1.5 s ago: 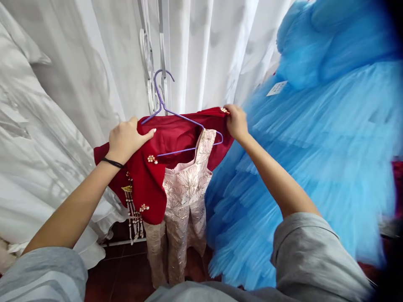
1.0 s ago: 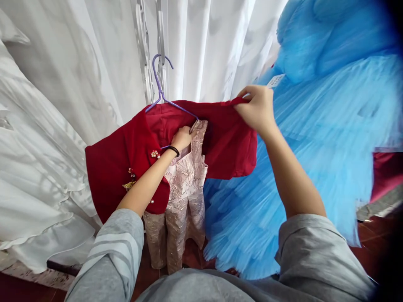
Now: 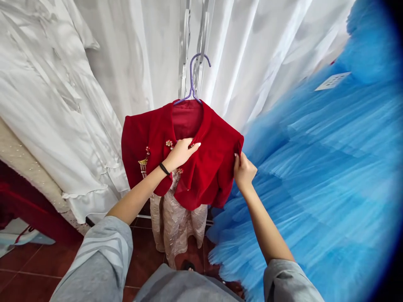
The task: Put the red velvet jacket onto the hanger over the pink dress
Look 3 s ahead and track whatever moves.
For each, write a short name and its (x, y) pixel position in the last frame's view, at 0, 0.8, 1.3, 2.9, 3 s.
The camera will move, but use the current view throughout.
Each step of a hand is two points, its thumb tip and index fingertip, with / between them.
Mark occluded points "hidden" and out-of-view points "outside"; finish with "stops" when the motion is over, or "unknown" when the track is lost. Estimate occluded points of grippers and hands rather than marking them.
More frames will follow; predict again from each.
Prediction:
red velvet jacket: (184, 159) (190, 160) (189, 153) stops
left hand: (200, 144)/(191, 151) (179, 125)/(181, 124) (191, 141)/(186, 144) (170, 142)/(169, 145) (169, 146)/(165, 141)
right hand: (237, 156)/(236, 153) (192, 144)/(201, 123) (204, 172)/(204, 164) (227, 185)/(235, 183) (217, 172)/(236, 165)

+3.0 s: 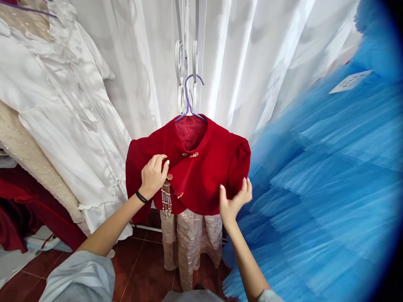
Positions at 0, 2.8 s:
left hand: (169, 161)/(167, 155) (124, 160)/(120, 151)
right hand: (220, 186)/(242, 179) (235, 186)/(236, 183)

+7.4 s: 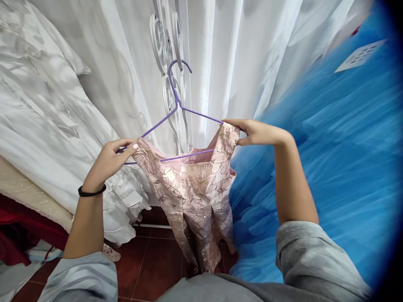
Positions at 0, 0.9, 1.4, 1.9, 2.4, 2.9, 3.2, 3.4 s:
red velvet jacket: hidden hidden hidden (191, 261) (190, 219) (196, 215) (213, 212) (215, 212)
pink brocade dress: (196, 201) (185, 198) (174, 195) stops
left hand: (135, 147)/(139, 144) (141, 167)/(130, 156) unknown
right hand: (232, 141)/(222, 124) (225, 130)/(228, 114) unknown

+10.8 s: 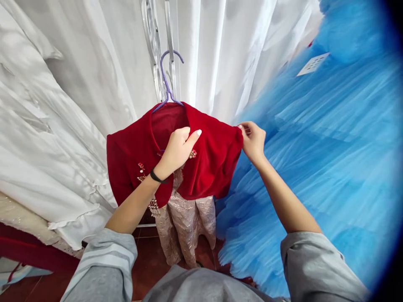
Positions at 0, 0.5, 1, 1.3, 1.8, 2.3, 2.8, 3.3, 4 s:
red velvet jacket: (174, 155) (175, 157) (179, 157) (179, 160) (173, 169) (178, 161) (183, 157) (177, 155) (178, 156)
left hand: (196, 132)/(183, 142) (159, 142)/(149, 145) (157, 145)/(152, 155) (161, 129)/(153, 134) (146, 112)/(146, 120) (168, 143)/(169, 144) (173, 143)/(167, 131) (162, 149)/(157, 147) (163, 154)/(160, 153)
right hand: (237, 129)/(234, 134) (221, 137)/(228, 141) (201, 148)/(206, 156) (181, 135)/(189, 136) (193, 115)/(191, 104) (194, 154)/(198, 143) (158, 176)/(155, 162) (217, 186)/(211, 191) (185, 159)/(186, 153)

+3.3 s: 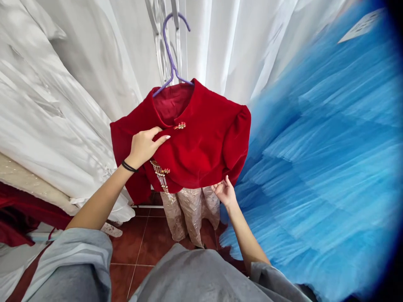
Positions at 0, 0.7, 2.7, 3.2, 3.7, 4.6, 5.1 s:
red velvet jacket: (184, 143) (184, 143) (241, 190) (228, 207) (198, 248) stops
pink brocade dress: (191, 210) (191, 210) (191, 210) (190, 181) (188, 179) (184, 203) (180, 210)
left hand: (168, 135)/(163, 134) (169, 140)/(166, 140) (144, 171)/(156, 171) (154, 175)/(160, 175) (115, 128)/(113, 119) (172, 201)/(167, 198) unknown
right hand: (225, 176)/(218, 180) (191, 146)/(193, 140) (242, 185)/(240, 190) unknown

